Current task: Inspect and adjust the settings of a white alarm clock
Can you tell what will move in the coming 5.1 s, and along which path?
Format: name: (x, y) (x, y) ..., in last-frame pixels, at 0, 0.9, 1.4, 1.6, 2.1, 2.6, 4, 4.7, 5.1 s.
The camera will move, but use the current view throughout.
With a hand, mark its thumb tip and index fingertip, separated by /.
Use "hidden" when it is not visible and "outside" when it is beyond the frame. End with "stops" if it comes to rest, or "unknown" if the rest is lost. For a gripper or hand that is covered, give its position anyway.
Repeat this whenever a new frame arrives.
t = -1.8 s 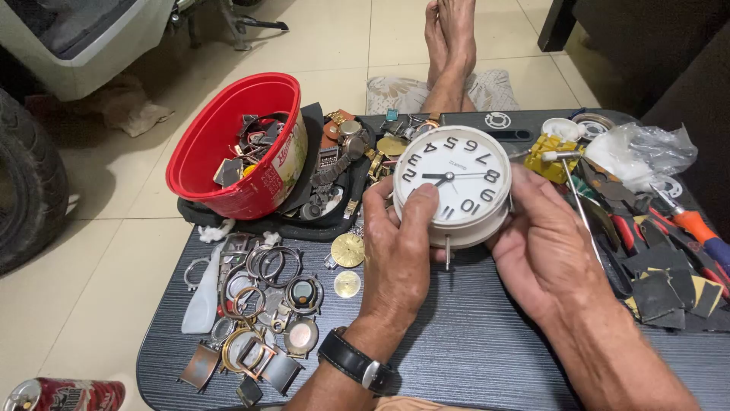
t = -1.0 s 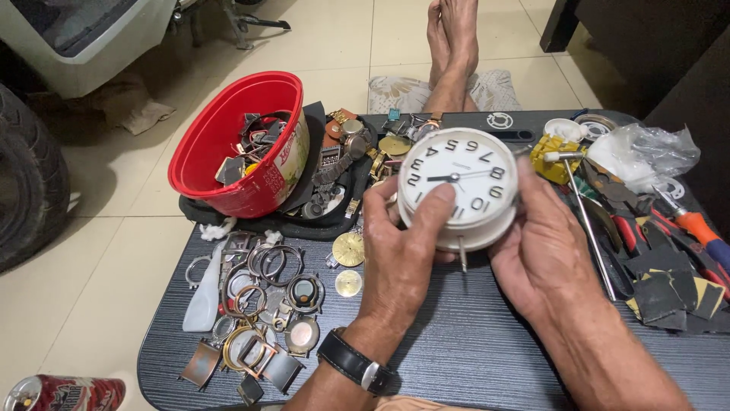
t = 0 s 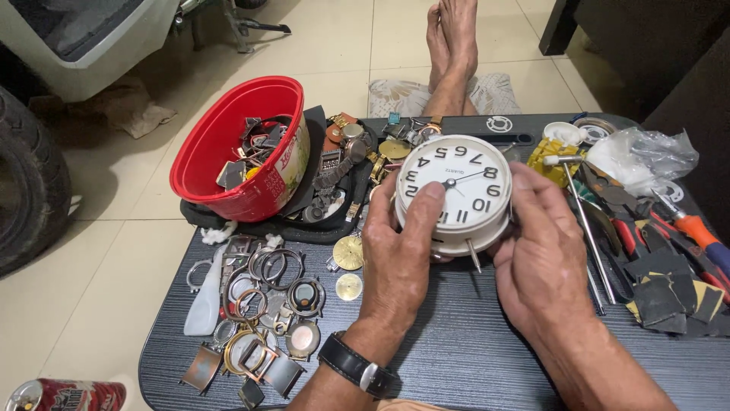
white alarm clock: (454, 193) (448, 189) (451, 191) (467, 198) (464, 200) (447, 190) (469, 211) (457, 199) (446, 192)
left hand: (433, 194)/(406, 171) (429, 190)/(403, 172) (429, 188)/(409, 178) (449, 202)/(411, 185) (446, 201)/(416, 181) (418, 183)/(414, 185) (443, 206)/(428, 181) (430, 190)/(415, 181) (407, 183)/(421, 187)
right hand: (523, 184)/(507, 165) (512, 181)/(488, 155) (509, 182)/(481, 153) (530, 166)/(492, 162) (534, 163)/(489, 166) (516, 180)/(485, 159) (535, 183)/(525, 181) (528, 186)/(517, 188) (514, 192)/(504, 177)

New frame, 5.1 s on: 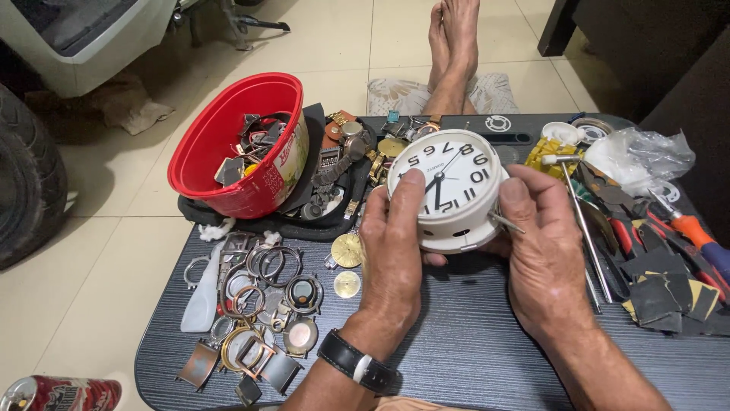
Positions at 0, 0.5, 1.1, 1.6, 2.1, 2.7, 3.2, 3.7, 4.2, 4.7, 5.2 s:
white alarm clock: (447, 190) (454, 192) (444, 187) (439, 181) (460, 184) (461, 180) (461, 184) (458, 183) (454, 179) (439, 173) (446, 174)
small dark sandpaper piece: hidden hidden hidden hidden hidden hidden (524, 195) (528, 192) (532, 189) (493, 206) (507, 204)
left hand: (407, 180)/(422, 185) (419, 184)/(420, 188) (420, 189)/(400, 178) (425, 196)/(387, 176) (445, 202)/(396, 172) (441, 200)/(388, 169) (446, 201)/(402, 174) (449, 200)/(405, 171) (444, 197)/(399, 173) (420, 190)/(390, 177) (429, 189)/(395, 177)
right hand: (515, 190)/(505, 175) (528, 183)/(501, 169) (512, 190)/(501, 178) (504, 198)/(502, 185) (535, 180)/(523, 180) (536, 181)/(517, 180) (551, 185)/(550, 180) (527, 192)/(540, 169) (551, 188)/(556, 171) (512, 200)/(504, 181) (524, 191)/(535, 168)

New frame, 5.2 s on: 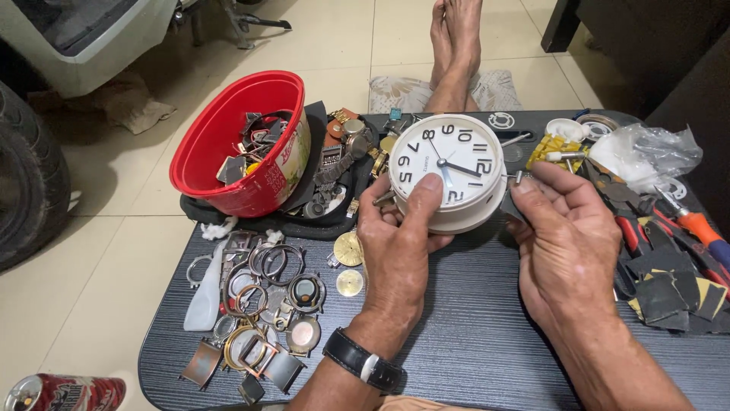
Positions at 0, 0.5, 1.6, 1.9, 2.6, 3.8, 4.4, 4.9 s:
white alarm clock: (447, 172) (460, 181) (453, 176) (453, 178) (455, 180) (452, 180) (450, 175) (455, 181)
left hand: (430, 187)/(396, 175) (439, 200)/(407, 177) (442, 195)/(395, 166) (440, 198)/(400, 169) (447, 202)/(397, 173) (445, 196)/(400, 175) (441, 186)/(400, 171) (440, 194)/(405, 174)
right hand: (525, 188)/(536, 166) (534, 174)/(521, 166) (532, 188)/(520, 173) (522, 187)/(517, 174) (529, 171)/(514, 166) (528, 170)/(504, 170) (516, 178)/(491, 166) (519, 187)/(490, 174)

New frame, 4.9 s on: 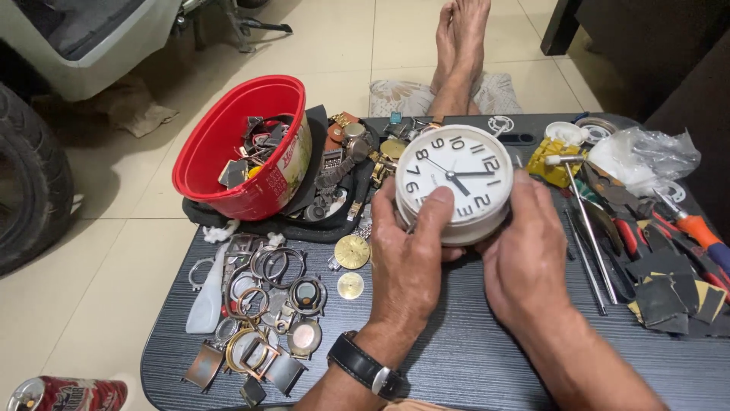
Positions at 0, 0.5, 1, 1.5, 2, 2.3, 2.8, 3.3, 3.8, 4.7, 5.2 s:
white alarm clock: (454, 184) (452, 185) (460, 188) (461, 194) (466, 192) (464, 191) (471, 192) (457, 187) (461, 188) (450, 185) (446, 185)
small dark sandpaper piece: hidden hidden hidden hidden hidden (513, 173) (509, 183) (505, 192) hidden hidden (510, 175)
left hand: (439, 197)/(404, 176) (437, 196)/(400, 176) (451, 203)/(414, 180) (447, 197)/(387, 177) (456, 204)/(416, 191) (449, 200)/(413, 177) (452, 203)/(422, 181) (437, 193)/(412, 175) (448, 201)/(422, 167) (432, 194)/(411, 173) (423, 193)/(410, 181)
right hand: (518, 189)/(489, 176) (518, 182)/(493, 177) (531, 189)/(501, 177) (529, 181)/(486, 163) (542, 172)/(508, 169) (547, 170)/(501, 156) (540, 160)/(492, 157) (526, 180)/(483, 157) (534, 186)/(496, 165) (519, 179)/(502, 158) (504, 195)/(514, 163)

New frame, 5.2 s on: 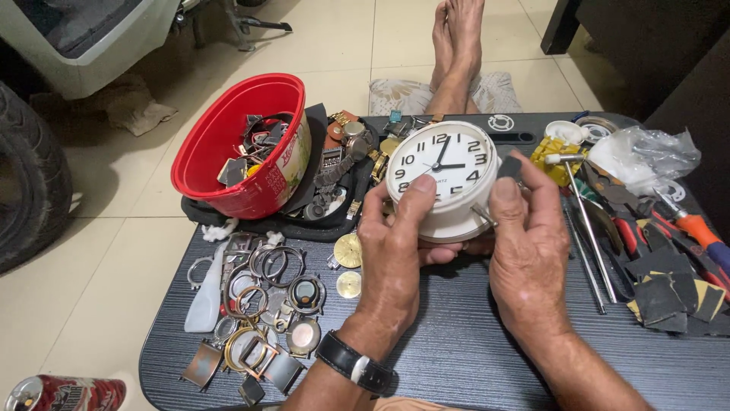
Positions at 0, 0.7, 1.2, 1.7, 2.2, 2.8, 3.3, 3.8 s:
white alarm clock: (444, 180) (454, 183) (466, 192) (472, 199) (470, 201) (450, 180) (456, 180) (482, 210)
left hand: (421, 189)/(408, 177) (439, 195)/(409, 170) (452, 201)/(416, 166) (455, 206)/(427, 164) (453, 210)/(422, 165) (439, 199)/(405, 172) (453, 209)/(405, 185) (462, 220)/(433, 173)
right hand: (503, 190)/(512, 159) (523, 185)/(535, 154) (545, 174)/(505, 152) (551, 167)/(502, 175) (541, 175)/(489, 176) (518, 202)/(512, 193) (526, 175)/(507, 146) (517, 171)/(486, 165)

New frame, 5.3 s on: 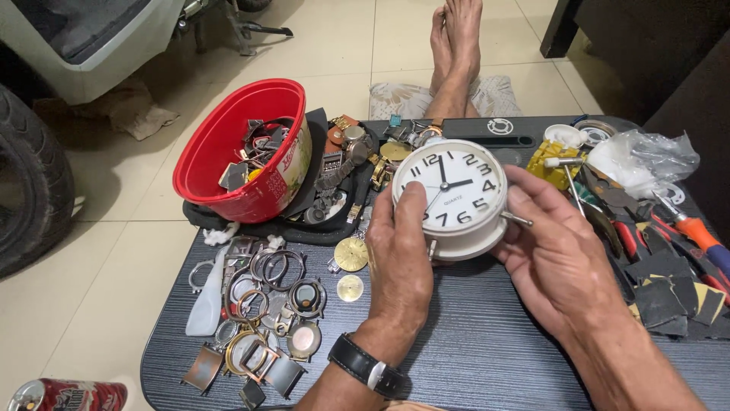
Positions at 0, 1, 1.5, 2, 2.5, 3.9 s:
white alarm clock: (449, 198) (451, 203) (442, 196) (445, 196) (444, 197) (466, 194)
left hand: (409, 192)/(417, 179) (446, 216)/(417, 182) (434, 202)/(411, 182) (437, 205)/(408, 180) (433, 203)/(411, 191) (448, 213)/(419, 175)
right hand: (515, 197)/(498, 172) (511, 201)/(501, 184) (508, 208)/(490, 187) (508, 202)/(490, 184) (509, 203)/(495, 189) (529, 193)/(494, 176)

